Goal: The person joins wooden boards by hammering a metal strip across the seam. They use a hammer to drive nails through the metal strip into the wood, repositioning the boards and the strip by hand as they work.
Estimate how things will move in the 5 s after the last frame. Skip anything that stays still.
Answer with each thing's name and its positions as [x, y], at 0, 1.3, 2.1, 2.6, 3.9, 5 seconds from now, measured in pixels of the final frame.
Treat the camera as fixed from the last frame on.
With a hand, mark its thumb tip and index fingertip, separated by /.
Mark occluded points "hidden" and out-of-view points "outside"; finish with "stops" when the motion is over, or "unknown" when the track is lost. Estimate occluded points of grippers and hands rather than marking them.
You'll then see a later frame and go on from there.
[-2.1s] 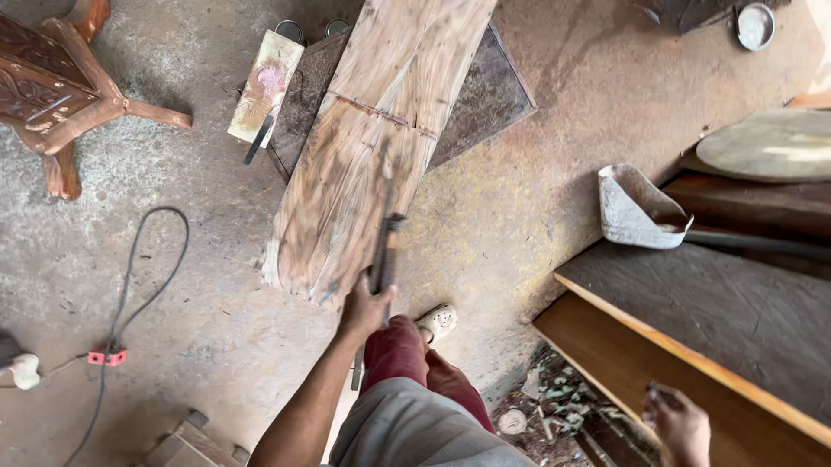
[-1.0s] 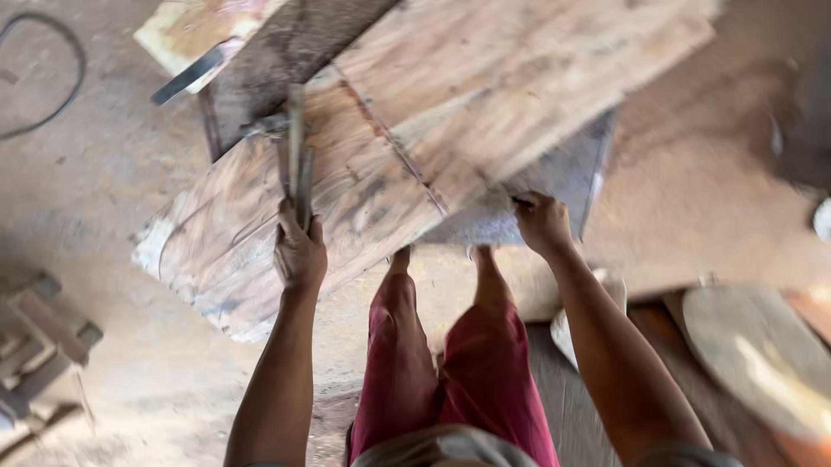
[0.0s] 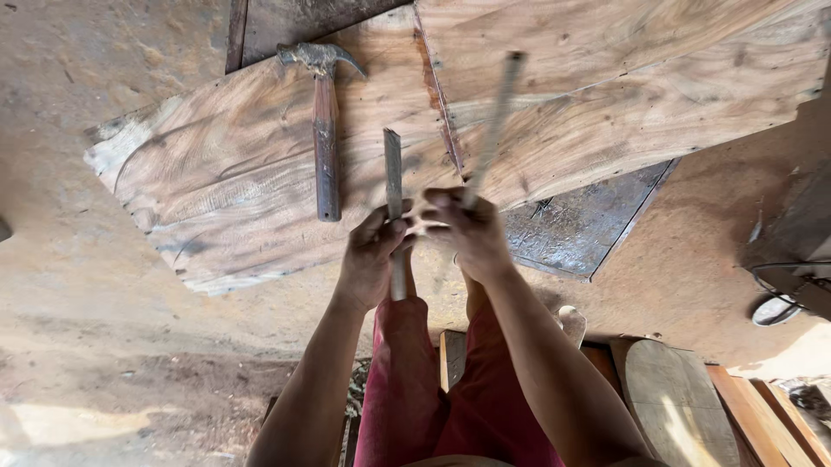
claw hammer with wooden handle: [325, 123] [325, 123] [522, 182] [567, 171] [610, 204] [643, 227]
short flat grey strip: [395, 208] [358, 165] [413, 92] [427, 76] [411, 67] [432, 72]
long thin dark strip: [478, 175] [605, 194] stops
left hand: [401, 221]/[409, 205] [353, 208]/[338, 191] [405, 87]/[406, 79] [401, 95]/[400, 73] [396, 84]/[400, 67] [439, 98]/[446, 65]
right hand: [443, 198]/[430, 197] [408, 205]/[411, 195] [513, 224]/[529, 209] [548, 213]/[571, 196] [585, 229]/[621, 221] [607, 254]/[630, 254]

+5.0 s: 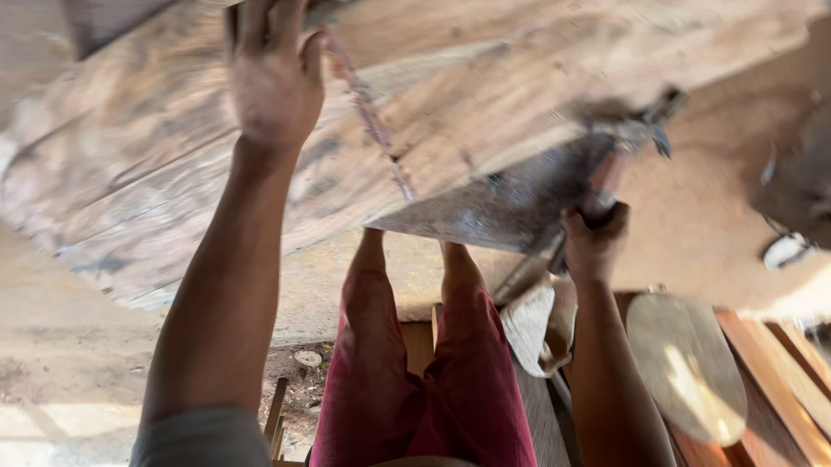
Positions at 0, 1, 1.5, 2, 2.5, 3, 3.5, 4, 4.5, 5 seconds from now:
claw hammer with wooden handle: [605, 179] [616, 200] [510, 98] outside [371, 2] [305, 27] [290, 26] [336, 34] [295, 30] [279, 28]
short flat grey strip: [318, 6] outside outside outside outside outside outside [304, 5] stops
left hand: [315, 40]/outside [498, 192]/[496, 197] [254, 13]/outside outside outside outside [250, 4]/outside [262, 5]/outside [261, 7]/[261, 22] [259, 9]/[257, 22]
right hand: [570, 214]/[598, 211] [583, 230]/[607, 225] [487, 139]/[516, 124] [396, 59]/outside [396, 61]/outside [354, 59]/outside [358, 70]/outside [366, 81]/[355, 0] [345, 75]/outside [345, 69]/outside

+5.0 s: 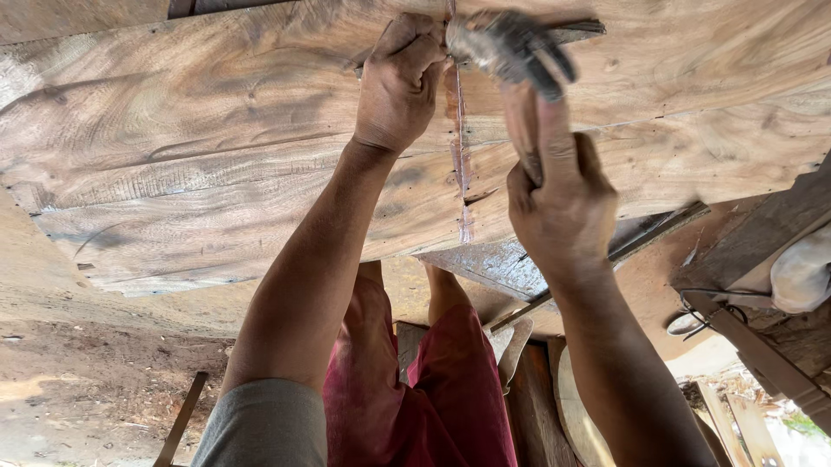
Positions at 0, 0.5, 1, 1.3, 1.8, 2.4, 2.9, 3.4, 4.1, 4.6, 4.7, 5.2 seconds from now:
claw hammer with wooden handle: [521, 106] [530, 96] [547, 110] [543, 98] [532, 97] [514, 90] [564, 105] [511, 82] [606, 20] outside outside outside
short flat grey strip: [470, 45] [466, 51] [466, 55] [461, 45] [462, 44] [462, 61] [465, 44] [464, 37] outside outside stops
left hand: [445, 49]/[439, 62] [445, 60]/[444, 56] [439, 72]/[434, 47] [427, 57]/[427, 36] [426, 58]/[426, 37] [427, 63]/[428, 50] [427, 55]/[429, 41] [429, 51]/[433, 30] [431, 13]/[430, 8] [426, 83]/outside [426, 81]/outside [409, 60]/outside
right hand: [532, 147]/[560, 91] [534, 144]/[554, 80] [539, 154]/[575, 101] [545, 133]/[580, 84] [542, 133]/[562, 78] [535, 139]/[545, 60] [561, 144]/[599, 100] [522, 131]/[541, 64] [589, 75]/[628, 26] outside outside outside

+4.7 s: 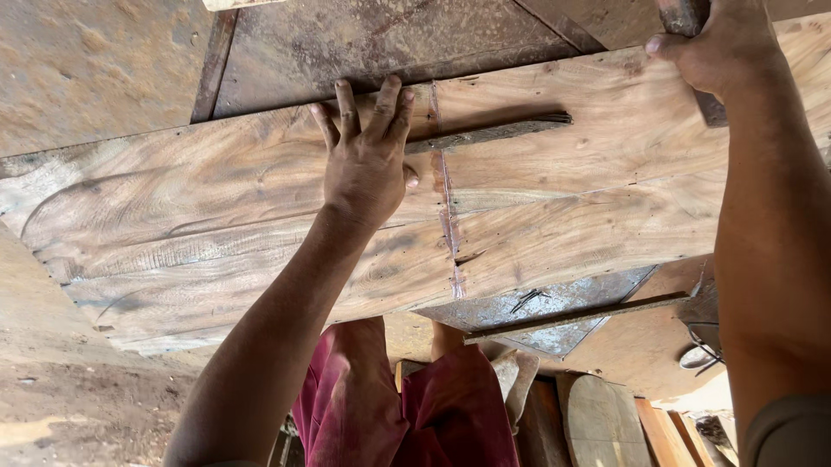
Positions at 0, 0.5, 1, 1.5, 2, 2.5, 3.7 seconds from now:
claw hammer with wooden handle: [688, 26] [686, 31] [650, 224] [623, 367] [618, 356] [585, 284] [509, 180]
short flat grey strip: [464, 136] [468, 139] [489, 186] [489, 186] [489, 186] [489, 186] [447, 138]
left hand: [415, 176]/[411, 93] [400, 159]/[408, 86] [425, 207]/[415, 138] [513, 320]/[516, 320] [534, 318]/[536, 315] [451, 115]/[455, 128] [444, 117]/[440, 99]

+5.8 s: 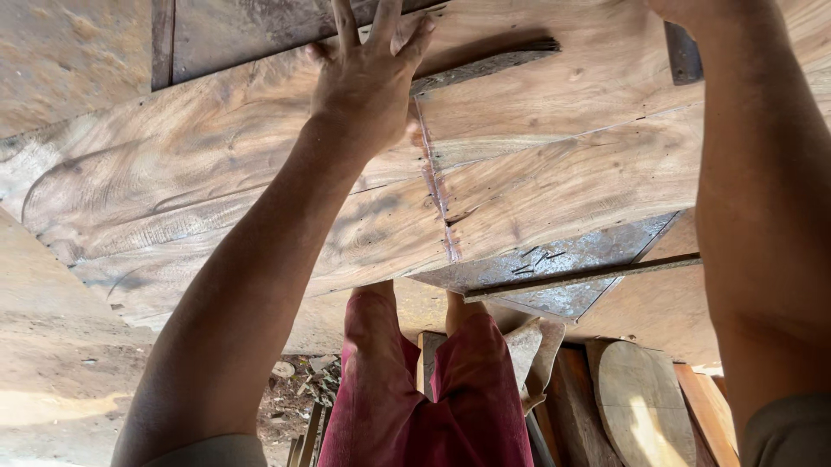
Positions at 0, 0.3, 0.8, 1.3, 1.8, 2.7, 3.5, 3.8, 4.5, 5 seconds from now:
claw hammer with wooden handle: hidden hidden [643, 50] [499, 133] [533, 131] [493, 119] [547, 131] [554, 213] [421, 101] [537, 195]
short flat grey strip: [441, 78] [434, 71] [436, 78] [430, 82] [437, 89] [424, 82] [431, 80] [407, 94] [395, 98] [412, 107]
left hand: [386, 92]/[434, 14] [408, 83]/[419, 10] [406, 90]/[401, 64] [402, 83]/[426, 12] [399, 88]/[413, 38] [387, 83]/[413, 29] [388, 81]/[413, 14] [352, 130]/[334, 53] [349, 131]/[334, 57] [365, 138]/[341, 68]

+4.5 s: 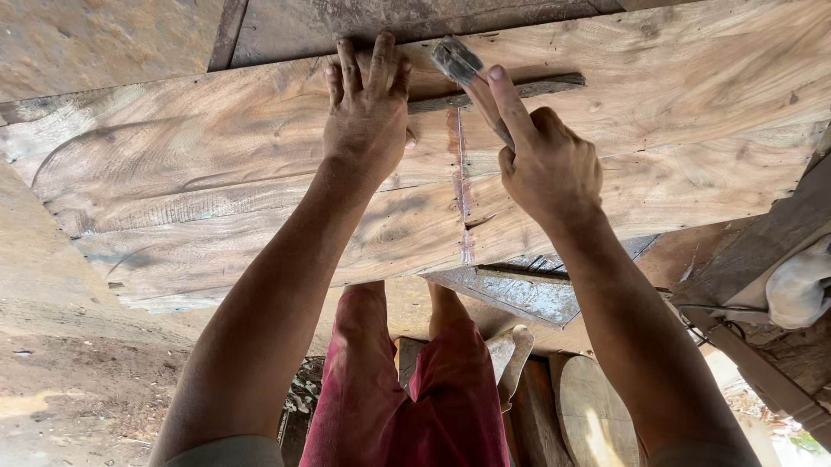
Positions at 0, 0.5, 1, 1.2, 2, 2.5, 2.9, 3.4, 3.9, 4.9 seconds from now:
claw hammer with wooden handle: [486, 104] [577, 196] [586, 293] [595, 305] [609, 335] [613, 319] [550, 227] [468, 160] [454, 158] [463, 155]
short flat grey strip: [454, 100] [473, 109] [473, 109] [473, 109] [473, 109] [473, 109] [473, 109] [489, 96] [477, 105] [441, 97]
left hand: [401, 126]/[403, 57] [420, 133]/[411, 67] [422, 126]/[437, 78] [440, 201]/[448, 176] [540, 278]/[537, 276] [400, 157]/[408, 155] [389, 103]/[395, 110] [397, 109]/[392, 96] [395, 111]/[390, 93] [370, 113]/[368, 113]
right hand: [508, 143]/[505, 73] [569, 228]/[604, 176] [574, 319]/[609, 278] [583, 331]/[618, 294] [599, 358]/[625, 325] [598, 338]/[627, 306] [536, 250]/[565, 208] [482, 185]/[493, 148] [472, 185]/[474, 142] [483, 180]/[474, 147]

